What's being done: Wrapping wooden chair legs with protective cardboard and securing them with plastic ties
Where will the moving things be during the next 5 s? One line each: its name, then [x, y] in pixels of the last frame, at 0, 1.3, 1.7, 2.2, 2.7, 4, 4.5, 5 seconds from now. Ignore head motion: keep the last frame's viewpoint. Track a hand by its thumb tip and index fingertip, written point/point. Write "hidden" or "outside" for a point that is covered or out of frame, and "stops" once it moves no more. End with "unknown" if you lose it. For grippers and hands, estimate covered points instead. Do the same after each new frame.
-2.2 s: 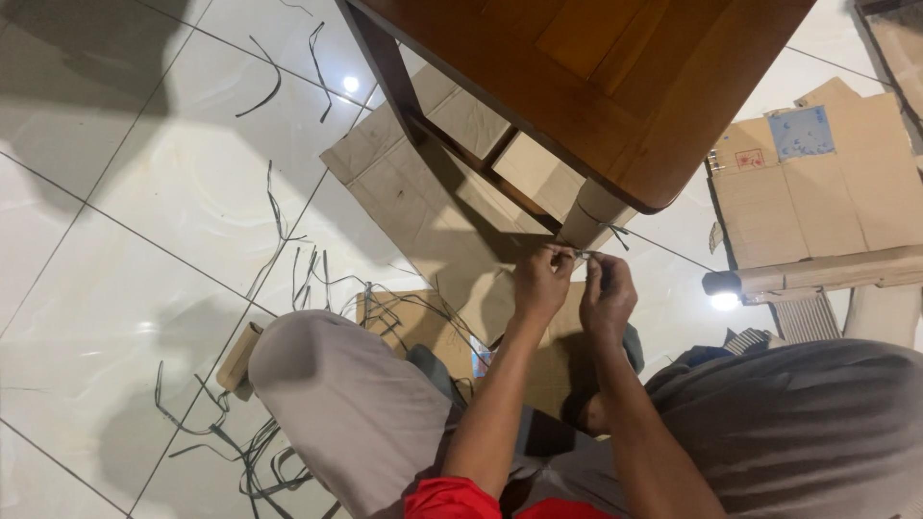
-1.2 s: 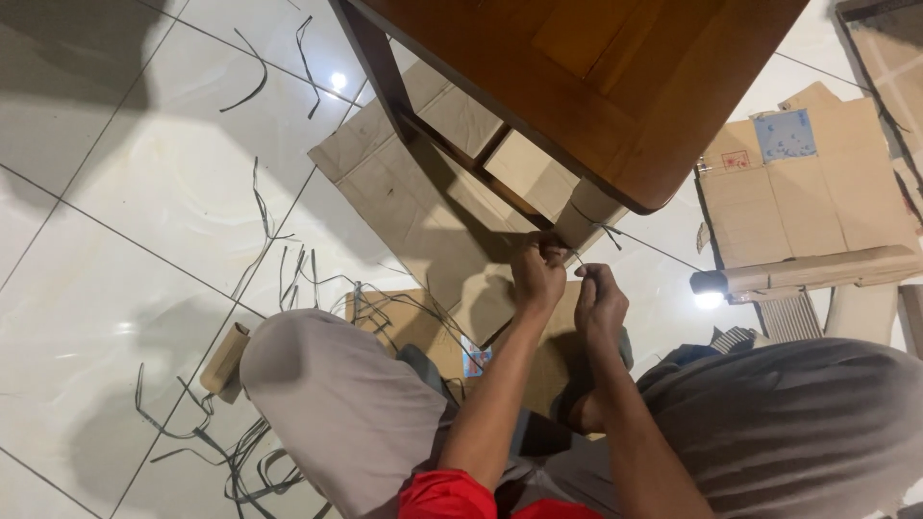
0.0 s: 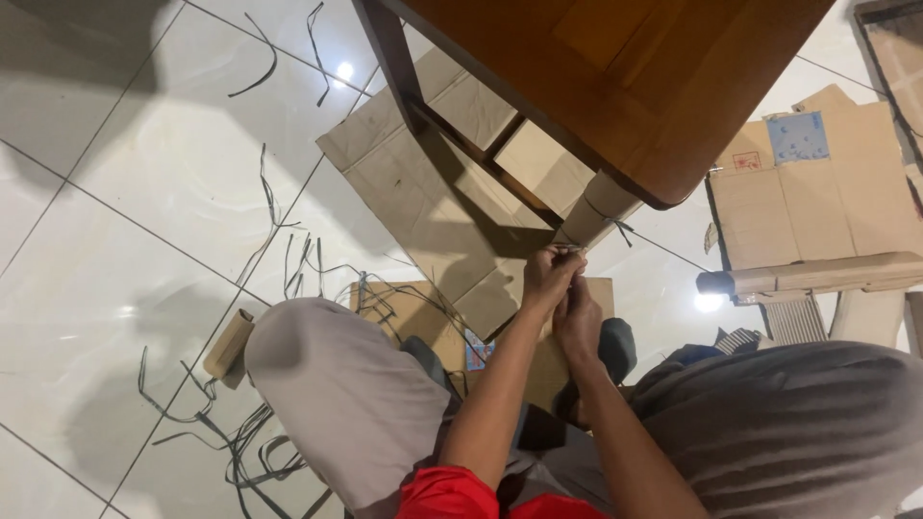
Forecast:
black plastic tie: [571, 249] [584, 266] stops
black plastic tie: hidden hidden hidden hidden [451, 299] [433, 287] [446, 276] [454, 274]
left hand: [585, 259]/[582, 260] [479, 294]/[482, 290] [548, 291]/[546, 288] [511, 296]/[511, 294] [434, 323]/[439, 317] [388, 276]/[377, 270] [426, 266]/[426, 257] [433, 267]/[429, 259]
right hand: [563, 294]/[566, 283] [500, 319]/[502, 321] [539, 320]/[540, 321] [518, 325]/[513, 320] [470, 327]/[475, 322] [459, 332]/[455, 328] [472, 277]/[479, 271] [478, 286]/[475, 293]

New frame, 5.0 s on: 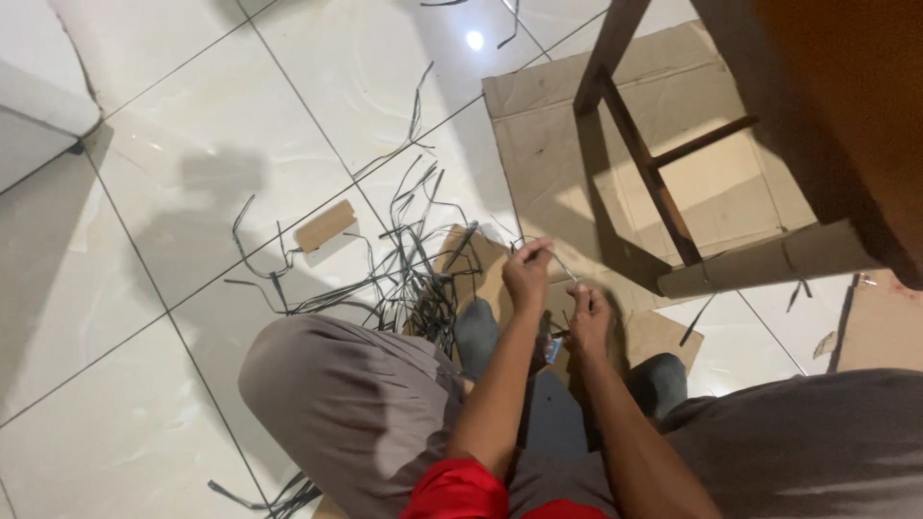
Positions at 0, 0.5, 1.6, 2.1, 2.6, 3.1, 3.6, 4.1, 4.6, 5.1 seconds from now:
black plastic tie: [562, 267] [586, 281] [683, 294] [688, 295] [682, 297] [671, 306] stops
left hand: [549, 251]/[549, 242] [573, 249]/[564, 245] [631, 249]/[643, 253] [638, 295]/[651, 286] [630, 279]/[621, 289] [663, 304]/[652, 301] [675, 313]/[661, 310] [673, 318]/[664, 316] [648, 319]/[654, 311] [649, 316]/[655, 308]
right hand: [577, 287]/[570, 293] [622, 317]/[632, 312] [731, 296]/[727, 302] [734, 280]/[724, 282] [724, 289]/[722, 285] [690, 315]/[682, 319] [655, 332]/[654, 327] [654, 334]/[654, 328] [675, 308]/[677, 308] [682, 313]/[683, 310]

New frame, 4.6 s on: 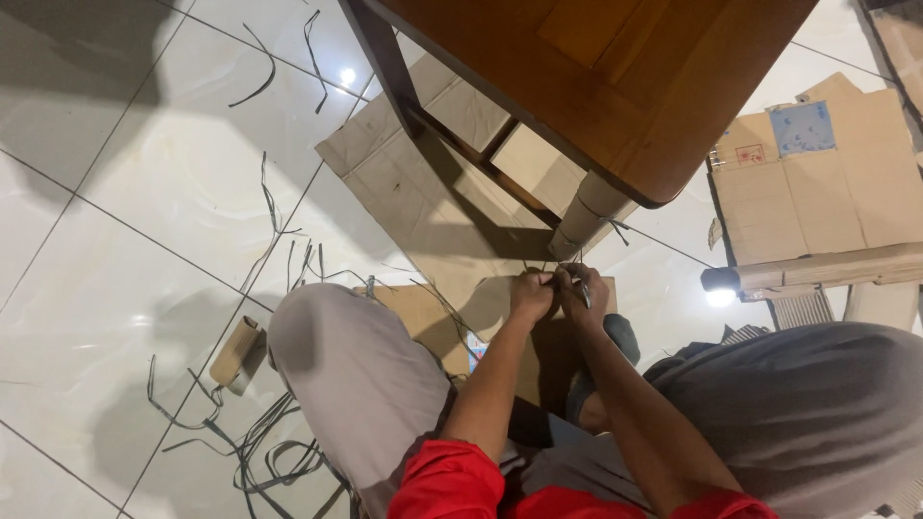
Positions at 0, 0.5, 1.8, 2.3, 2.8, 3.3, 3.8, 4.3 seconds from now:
black plastic tie: [557, 270] [560, 269] [560, 262] [559, 261] [564, 263] [566, 258] [577, 260] [573, 264]
left hand: [549, 288]/[553, 278] [549, 285]/[553, 275] [552, 255]/[559, 261] [555, 272]/[557, 269] [546, 267]/[541, 268] [545, 253]/[535, 256] [535, 255]/[536, 258] [544, 260]/[542, 262]
right hand: [561, 270]/[565, 268] [567, 272]/[569, 268] [563, 263]/[565, 270] [562, 269]/[563, 272] [584, 261]/[587, 267] [595, 256]/[596, 265] [620, 255]/[613, 266] [618, 261]/[613, 266]

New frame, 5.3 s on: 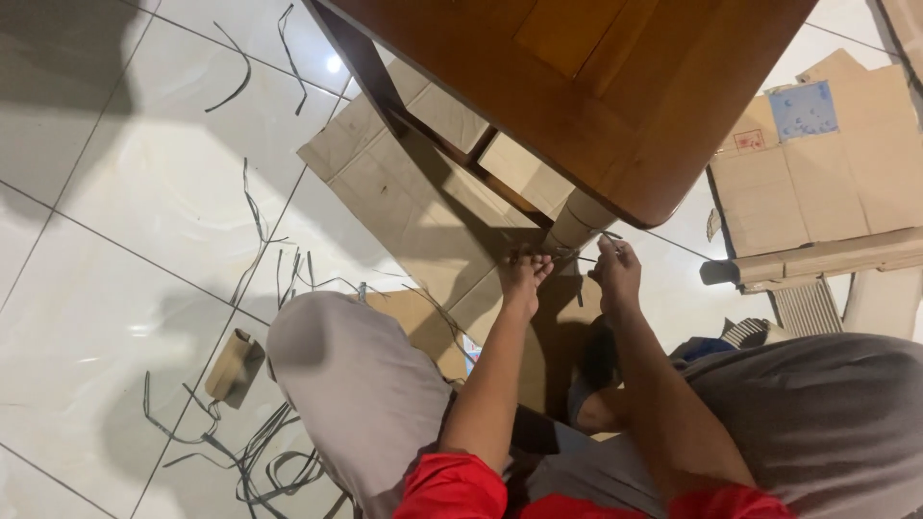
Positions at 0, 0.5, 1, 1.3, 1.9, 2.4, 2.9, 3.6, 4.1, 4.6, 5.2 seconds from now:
left hand: [531, 253]/[528, 250] [545, 259]/[547, 262] [562, 261]/[543, 266] [557, 263]/[555, 255] [548, 271]/[552, 265] [550, 267]/[552, 265] [546, 251]/[532, 262] [554, 255]/[549, 260] [555, 256]/[548, 260] [554, 255]/[548, 259] [550, 267]/[551, 260]
right hand: [600, 241]/[603, 248] [566, 259]/[568, 265] [566, 264]/[566, 270] [561, 263]/[563, 270] [563, 266]/[561, 270] [565, 267]/[563, 267] [562, 264]/[562, 264] [563, 267]/[571, 267] [563, 266]/[569, 264] [561, 267]/[562, 265] [558, 276]/[560, 264]

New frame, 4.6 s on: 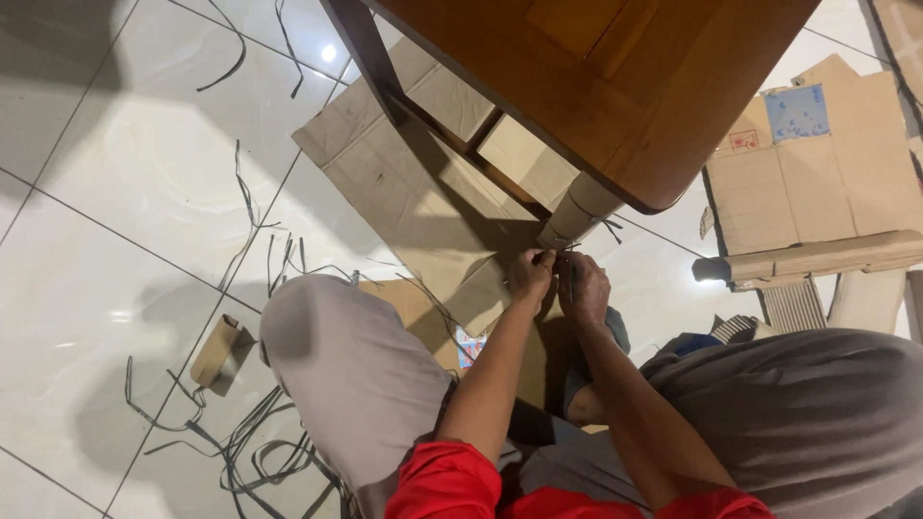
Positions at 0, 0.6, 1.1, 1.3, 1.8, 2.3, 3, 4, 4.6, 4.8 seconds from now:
brown wooden chair: [570, 81] [570, 81] [570, 81] [570, 81] [570, 81] [570, 81] [570, 81] outside outside outside
black plastic tie: [558, 252] [556, 253] [560, 256] [562, 256] [568, 253] [570, 256] [572, 254] [654, 175] stops
left hand: [555, 249]/[548, 254] [550, 261]/[552, 254] [549, 262]/[551, 260] [543, 257]/[547, 257] [546, 252]/[545, 256] [554, 255]/[549, 261] [533, 245]/[529, 266] outside outside outside
right hand: [562, 261]/[562, 260] [559, 270]/[561, 258] [561, 262]/[566, 265] [570, 260]/[578, 266] [594, 251]/[596, 261] [605, 251]/[607, 255] [631, 236]/[632, 239] [729, 108]/[757, 57] [716, 91]/[736, 47] [754, 30]/outside

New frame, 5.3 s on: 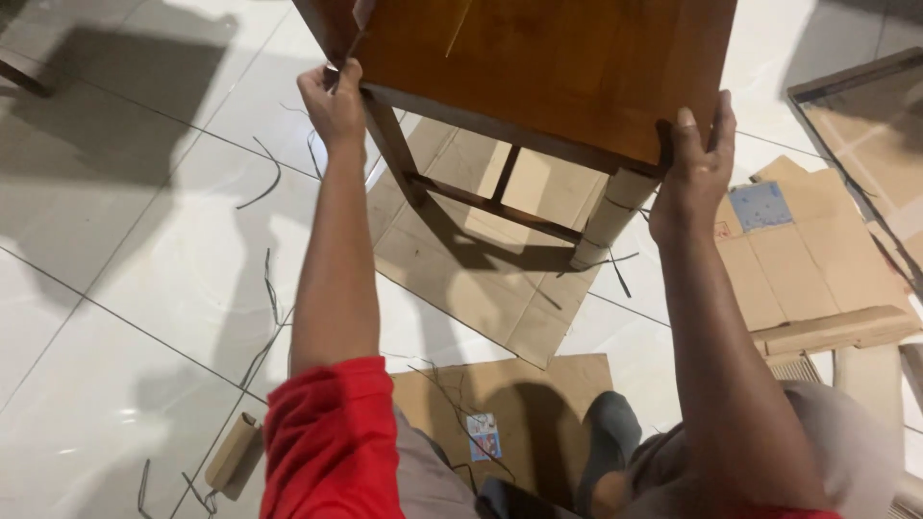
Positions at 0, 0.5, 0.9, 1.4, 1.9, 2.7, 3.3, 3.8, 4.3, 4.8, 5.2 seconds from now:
brown wooden chair: [519, 87] [522, 77] [513, 73] [474, 81] [468, 98] [466, 100] [427, 122] stops
left hand: [350, 65]/[338, 69] [343, 63]/[359, 61] [341, 81]/[355, 73] [349, 171]/[356, 166] [361, 218]/[366, 215] [417, 268]/[385, 263] [585, 322]/[583, 313] [611, 349]/[610, 343] [620, 385]/[616, 389] [629, 399]/[623, 401] [627, 400]/[622, 402]
right hand: [681, 117]/[724, 88] [697, 126]/[729, 94] [704, 112]/[730, 72] [742, 81]/[736, 53] [761, 70]/[744, 55] [738, 122]/[727, 106] [616, 290]/[616, 285] [621, 318]/[617, 315] [674, 382]/[673, 379] [751, 406]/[774, 417] [769, 424]/[777, 416]

